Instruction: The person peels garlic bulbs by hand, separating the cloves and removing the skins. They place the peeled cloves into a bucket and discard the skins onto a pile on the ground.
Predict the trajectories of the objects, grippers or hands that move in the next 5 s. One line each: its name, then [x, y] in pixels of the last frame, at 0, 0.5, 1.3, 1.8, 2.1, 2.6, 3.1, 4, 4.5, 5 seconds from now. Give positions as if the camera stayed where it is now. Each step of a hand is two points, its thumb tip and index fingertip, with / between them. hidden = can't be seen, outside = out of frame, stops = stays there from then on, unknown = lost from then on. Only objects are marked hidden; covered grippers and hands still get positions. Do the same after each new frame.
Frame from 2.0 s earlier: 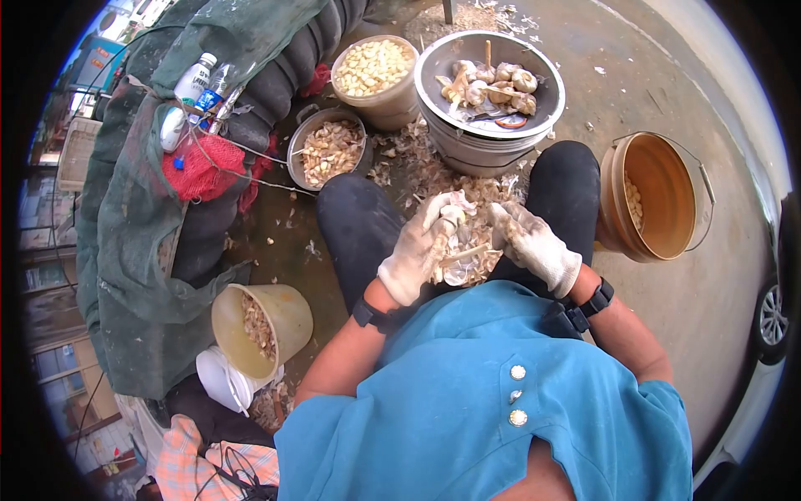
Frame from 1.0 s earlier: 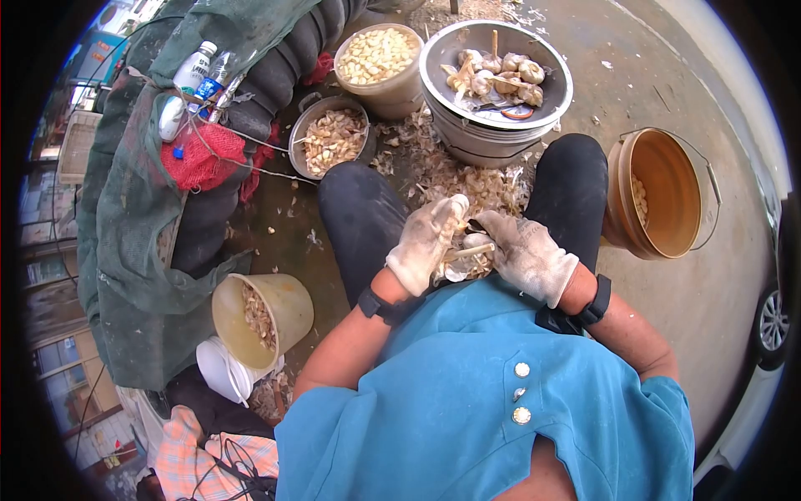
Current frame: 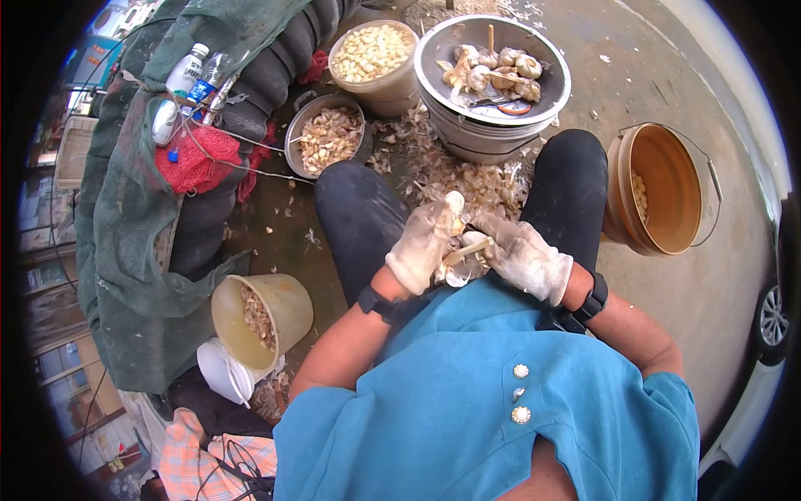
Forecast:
small dark knife: [469, 224] [473, 225] hidden hidden hidden hidden hidden [483, 206] [499, 194] [500, 197]
left hand: [453, 211]/[464, 208] [458, 203]/[461, 215] [459, 230]/[462, 214] [466, 227]/[462, 226] [468, 226]/[467, 229] [440, 209]/[462, 213] [455, 207]/[471, 200] [474, 213]/[481, 215] [473, 208]/[494, 213] [464, 220]/[472, 205]
right hand: [480, 249]/[466, 228] [483, 250]/[476, 222] [471, 255]/[465, 245] [473, 246]/[463, 237] [478, 247]/[462, 248] [489, 239]/[483, 222] [491, 248]/[493, 229] [469, 225]/[469, 207] [488, 205]/[481, 208] [494, 212]/[494, 197]

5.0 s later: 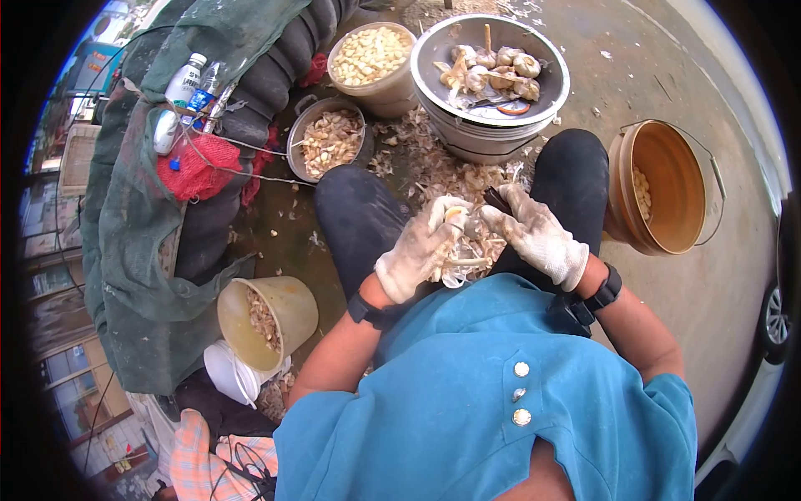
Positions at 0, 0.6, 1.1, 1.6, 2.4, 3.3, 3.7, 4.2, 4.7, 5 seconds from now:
garlic bulb with stalk: [452, 240] [452, 246] [453, 249] [456, 256] [453, 249] [459, 255] [461, 265] [454, 245] [456, 233] [453, 240]
small dark knife: [496, 200] [476, 227] [478, 229] [482, 236] [492, 221] [485, 236] [489, 250] [491, 238] [492, 226] [493, 219]
left hand: [459, 224]/[468, 209] [461, 238]/[465, 220] [462, 259]/[468, 239] [473, 250]/[471, 248] [458, 233]/[473, 230] [471, 249]/[474, 246] [478, 262]/[477, 263] [461, 225]/[481, 218] [454, 211]/[471, 196] [461, 226]/[472, 206]
right hand: [489, 216]/[490, 201] [479, 241]/[490, 228] [490, 245]/[497, 234] [498, 252]/[501, 241] [497, 232]/[496, 232] [495, 250]/[502, 240] [498, 262]/[504, 259] [495, 238]/[490, 237] [495, 243]/[502, 241] [492, 235]/[503, 224]

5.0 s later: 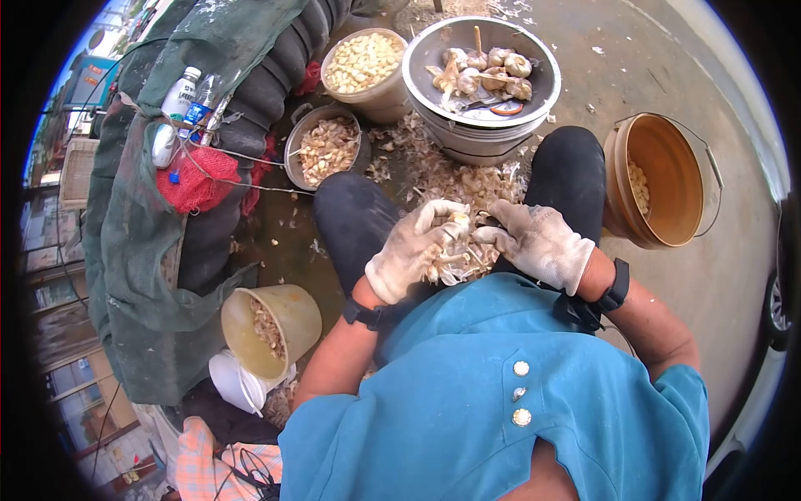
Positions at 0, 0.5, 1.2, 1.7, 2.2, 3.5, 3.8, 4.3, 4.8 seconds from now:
garlic bulb with stalk: [448, 243] [443, 259] [424, 283] [423, 274] [428, 258] [432, 249] [424, 263] [431, 261] [422, 257]
small dark knife: [488, 220] [469, 248] [453, 255] [458, 243] [451, 223] [461, 206] [459, 208] [456, 209] [461, 202]
left hand: [455, 228]/[466, 209] [449, 261]/[455, 236] [425, 276]/[442, 256] [417, 262]/[431, 242] [428, 250]/[440, 231] [432, 234]/[430, 223] [415, 224]/[430, 224] [430, 229]/[438, 229] [409, 226]/[429, 227]
right hand: [488, 237]/[498, 225] [472, 263]/[489, 251] [461, 269]/[463, 257] [455, 258]/[458, 246] [441, 238]/[444, 248] [446, 222]/[450, 219] [447, 227]/[442, 227] [448, 224]/[445, 224] [455, 220]/[441, 216]

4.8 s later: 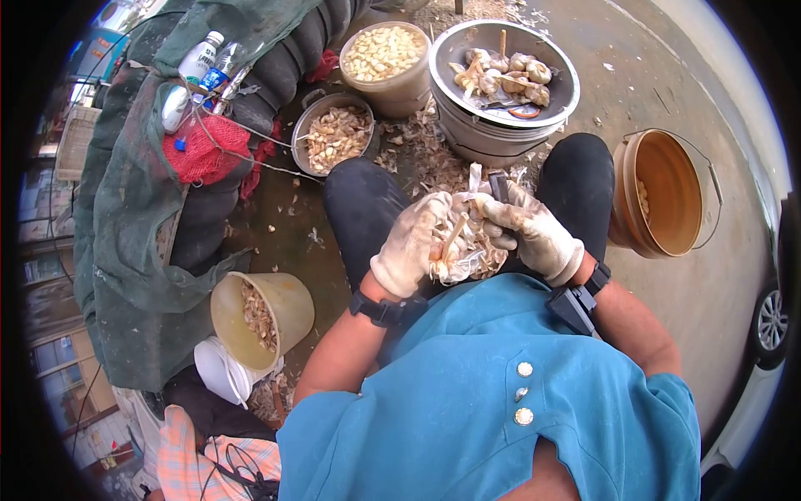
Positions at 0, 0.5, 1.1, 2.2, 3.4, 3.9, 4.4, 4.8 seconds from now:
small dark knife: [498, 188] [490, 208] hidden [488, 210] [492, 210] [496, 208] [487, 221] [484, 227]
left hand: [442, 208]/[459, 212] [454, 211]/[462, 211] [438, 215]/[451, 210] [480, 229]/[470, 225] [457, 211]/[475, 214] [453, 209]/[471, 201] [455, 213]/[470, 205] [463, 220]/[472, 212]
right hand: [492, 204]/[475, 201] [477, 227]/[471, 206] [494, 204]/[472, 213] [488, 237]/[489, 222] [481, 240]/[493, 223] [487, 230]/[496, 203] [498, 233]/[495, 221] [500, 244]/[499, 230]

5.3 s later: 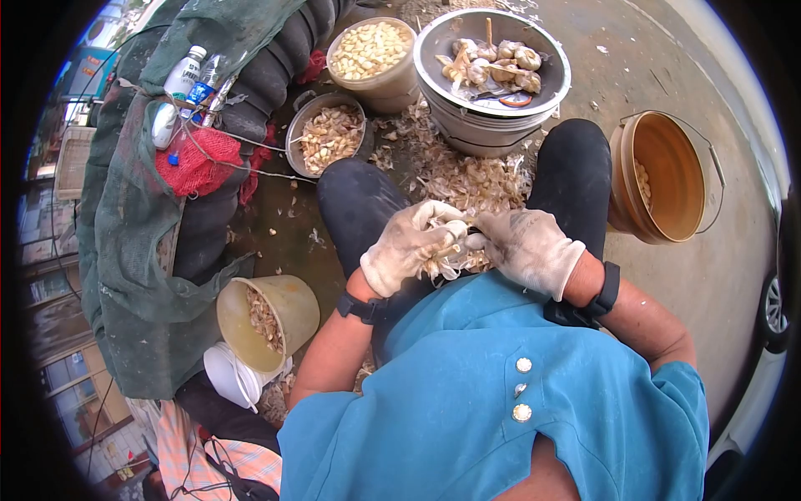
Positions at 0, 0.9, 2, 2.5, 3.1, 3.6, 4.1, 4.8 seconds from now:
garlic bulb with stalk: [447, 244] [456, 237] [477, 227] [478, 207] [476, 189] [425, 133] [396, 93] [413, 96]
small dark knife: [473, 229] [475, 213] [532, 186] [672, 164] [504, 179] [469, 113] [453, 90] [437, 69]
left hand: [456, 228]/[462, 218] [462, 242]/[471, 225] [487, 220]/[484, 187] [480, 173]/[492, 168] [464, 133]/[483, 137] [394, 93]/[420, 91] [372, 64]/[394, 59] [413, 65]/[419, 71]
right hand: [480, 243]/[492, 235] [465, 229]/[480, 226] [520, 194]/[514, 196] [658, 158]/[655, 157] [480, 192]/[495, 192] [454, 119]/[447, 127] [442, 61]/[430, 74] [429, 79]/[429, 67]

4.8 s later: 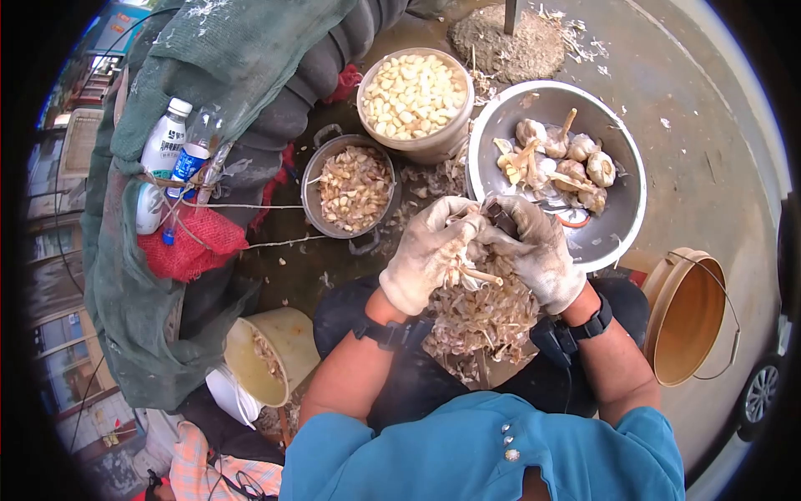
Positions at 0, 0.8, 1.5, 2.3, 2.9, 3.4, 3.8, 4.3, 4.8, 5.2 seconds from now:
garlic bulb with stalk: [461, 257] [390, 240] [444, 266] [445, 257] [443, 266] [442, 262] [456, 279] [457, 296] [477, 323] [467, 354]
small dark knife: [499, 217] [493, 207] hidden hidden hidden [484, 226] [485, 233] [490, 247] hidden hidden
left hand: [471, 217]/[476, 212] [362, 196]/[343, 180] [442, 227]/[460, 202] [452, 247]/[458, 224] [453, 254]/[462, 236] [445, 239]/[459, 224] [469, 262]/[472, 246] [472, 277]/[484, 270] [469, 285]/[485, 286] [481, 337]/[487, 334]
right hand: [485, 235]/[490, 206] [481, 218]/[463, 216] [461, 223]/[450, 235] [480, 248]/[472, 235] [472, 251]/[465, 254] [474, 240]/[478, 239] [470, 250]/[476, 249] [477, 264]/[474, 253] [508, 267]/[502, 276] [504, 320]/[503, 323]

